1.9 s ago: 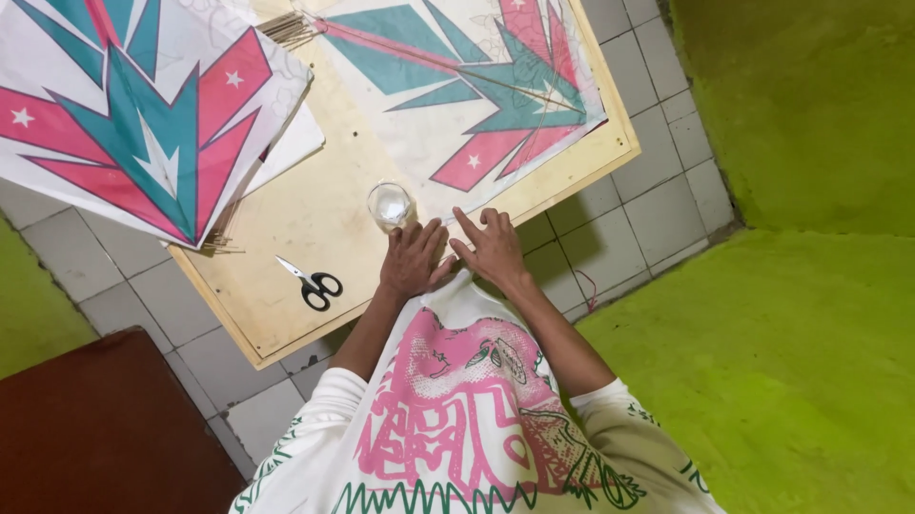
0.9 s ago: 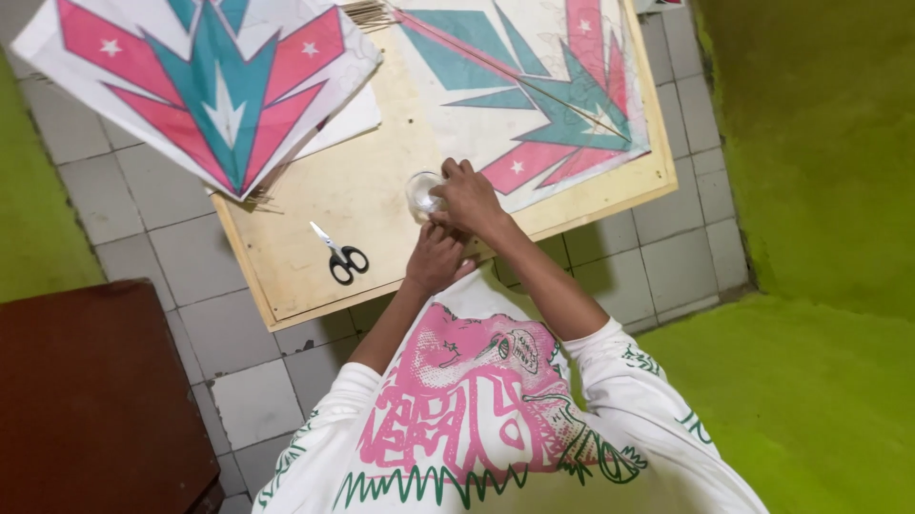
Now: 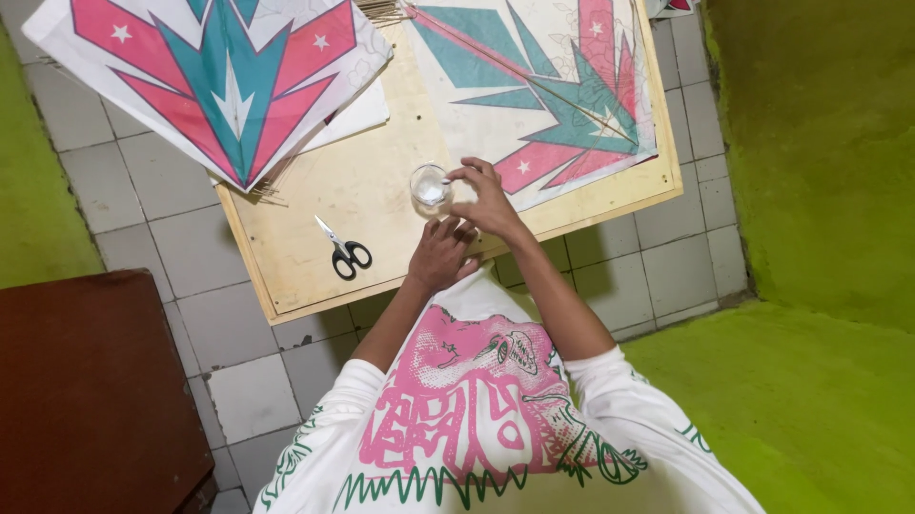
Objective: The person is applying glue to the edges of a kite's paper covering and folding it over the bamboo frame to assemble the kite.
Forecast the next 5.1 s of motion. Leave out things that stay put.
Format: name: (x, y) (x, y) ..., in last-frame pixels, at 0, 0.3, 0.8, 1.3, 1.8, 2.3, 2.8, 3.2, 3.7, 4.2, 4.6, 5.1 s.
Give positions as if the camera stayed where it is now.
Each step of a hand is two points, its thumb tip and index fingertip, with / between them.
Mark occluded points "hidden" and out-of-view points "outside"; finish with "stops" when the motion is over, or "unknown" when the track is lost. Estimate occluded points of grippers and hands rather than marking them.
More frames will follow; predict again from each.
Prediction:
right hand: (451, 213)/(446, 181) (524, 231)/(525, 194) (508, 248)/(495, 215) (503, 253)/(489, 219) (503, 252)/(487, 218) (502, 255)/(487, 217) (532, 249)/(513, 209) (542, 248)/(519, 207) (539, 251)/(515, 209) (542, 251)/(514, 208) (537, 244)/(507, 204) (521, 253)/(494, 212)

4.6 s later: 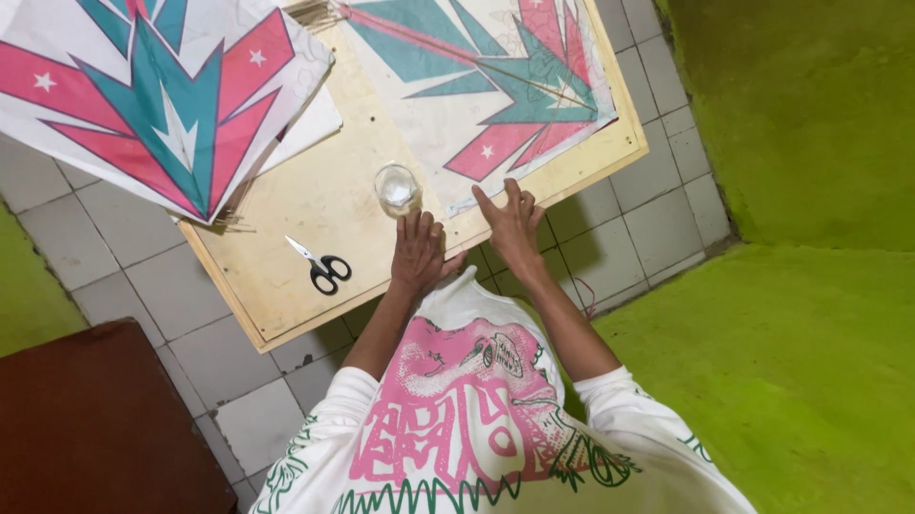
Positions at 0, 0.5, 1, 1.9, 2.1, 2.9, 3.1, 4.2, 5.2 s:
right hand: (510, 228)/(474, 193) (497, 239)/(462, 203) (472, 256)/(450, 217) (489, 250)/(456, 220) (474, 252)/(448, 224) (471, 253)/(441, 217) (487, 248)/(456, 207) (513, 240)/(482, 194) (515, 235)/(482, 196)

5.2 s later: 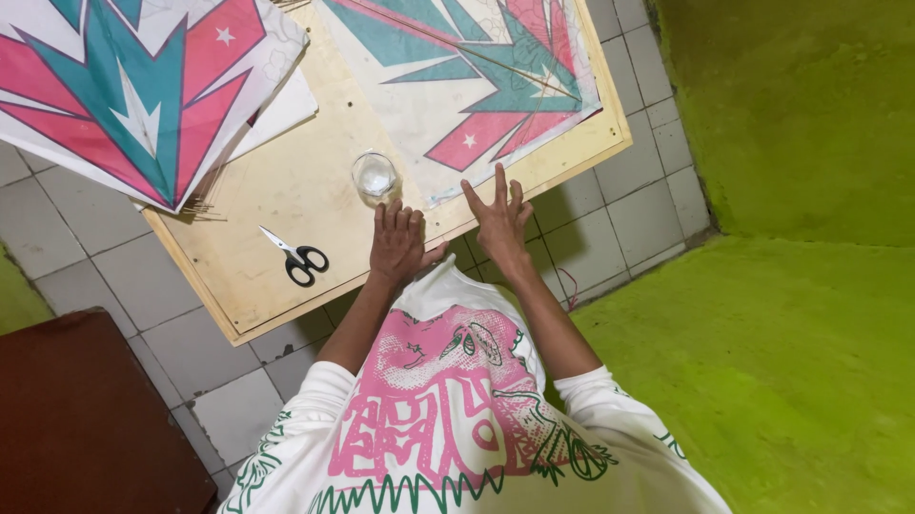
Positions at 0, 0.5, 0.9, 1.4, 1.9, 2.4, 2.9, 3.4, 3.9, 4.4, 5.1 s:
left hand: (447, 243)/(418, 214) (448, 243)/(418, 214) (448, 243)/(417, 215) (448, 244)/(414, 215) (449, 244)/(416, 214) (448, 245)/(416, 216) (448, 245)/(417, 215) (448, 245)/(418, 216) (450, 247)/(419, 218) (445, 252)/(420, 229) (449, 270)/(414, 250)
right hand: (497, 227)/(463, 186) (488, 227)/(450, 189) (500, 230)/(469, 189) (496, 230)/(466, 189) (505, 227)/(479, 184) (513, 218)/(489, 173) (524, 212)/(505, 163) (525, 210)/(511, 160) (526, 209)/(524, 146) (534, 263)/(565, 221) (586, 246)/(604, 215)

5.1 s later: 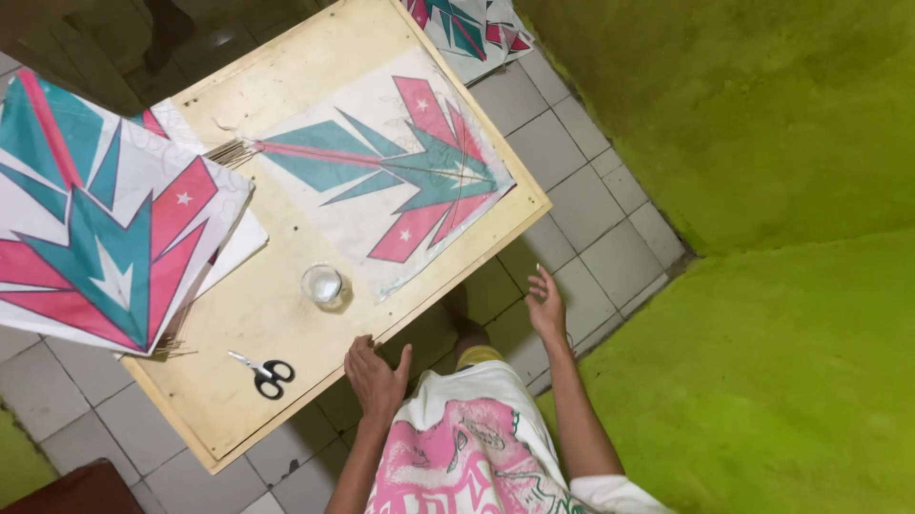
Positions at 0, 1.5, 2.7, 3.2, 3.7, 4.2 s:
left hand: (408, 349)/(371, 338) (387, 296)/(362, 305) (390, 293)/(364, 304) stops
right hand: (529, 300)/(539, 268) (498, 188)/(493, 172) (499, 177)/(495, 160) (491, 181)/(489, 166) (497, 173)/(493, 154) (494, 191)/(494, 167)

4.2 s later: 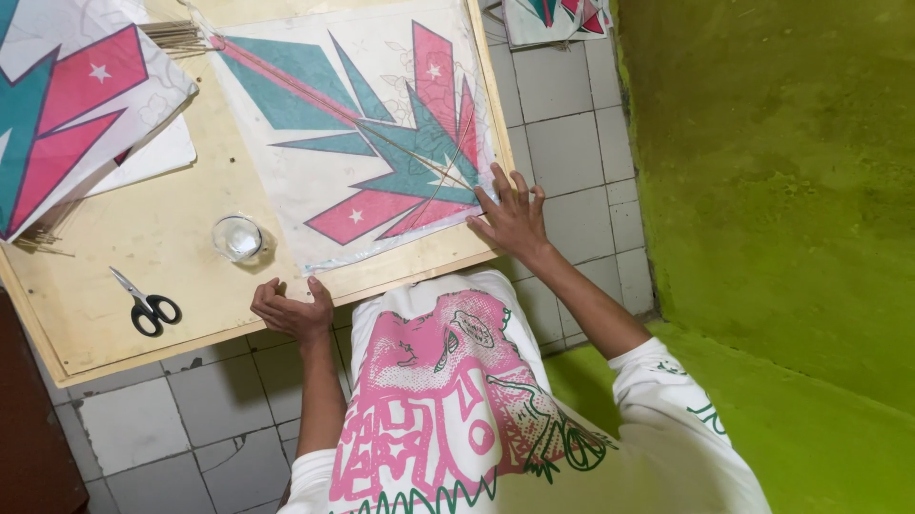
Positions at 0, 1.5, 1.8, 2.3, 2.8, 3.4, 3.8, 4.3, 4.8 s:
pink and teal paper kite with bamboo frame: (359, 124) (359, 124) (359, 124) (356, 129) (357, 120) (399, 101) (404, 93) (424, 150) (389, 141)
left hand: (311, 277)/(277, 280) (316, 287)/(278, 280) (316, 287)/(279, 280) (313, 285)/(277, 280) (311, 284)/(279, 282) (309, 286)/(274, 283) (284, 285)/(241, 293) (299, 273)/(231, 286) (284, 255)/(201, 247)
right hand: (465, 217)/(477, 191) (500, 227)/(518, 197) (496, 220)/(518, 192) (497, 210)/(512, 194) (508, 189)/(525, 178) (552, 132)/(558, 132) (551, 105)/(551, 106) (544, 74)/(538, 77) (500, 35)/(503, 43)

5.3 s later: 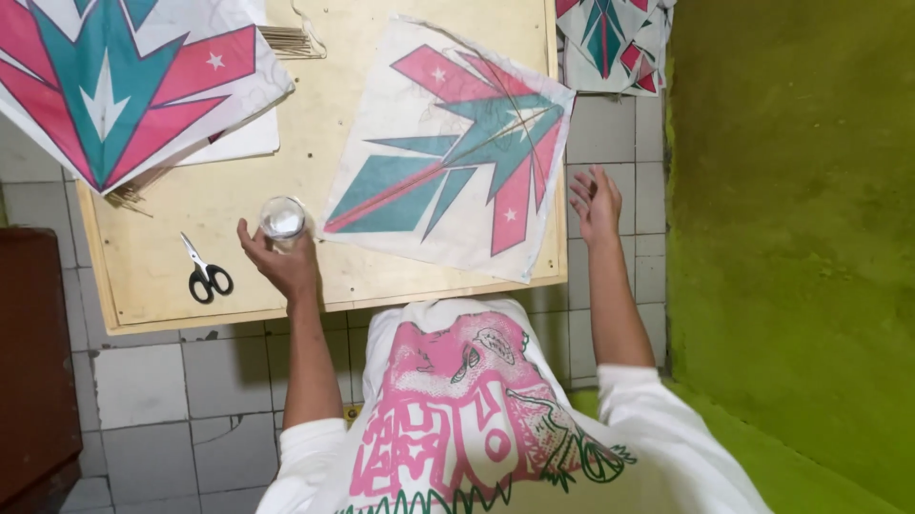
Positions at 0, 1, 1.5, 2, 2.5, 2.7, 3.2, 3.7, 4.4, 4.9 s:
small clear glass of glue: (283, 221) (261, 217) stops
left hand: (310, 234)/(245, 219) (361, 260)/(308, 234) (341, 237)/(309, 222) (323, 233)/(298, 214) (315, 227)/(298, 216) (327, 229)/(297, 221) (366, 253)/(360, 232) (366, 242)/(367, 242) stops
right hand: (600, 167)/(591, 169) (524, 283)/(548, 273) (518, 280)/(534, 276) (521, 288)/(536, 281) (526, 284)/(537, 279) (533, 285)/(539, 276) (538, 287)/(532, 272) (533, 284)/(536, 273) (537, 280)/(537, 275) (539, 281)/(543, 262)

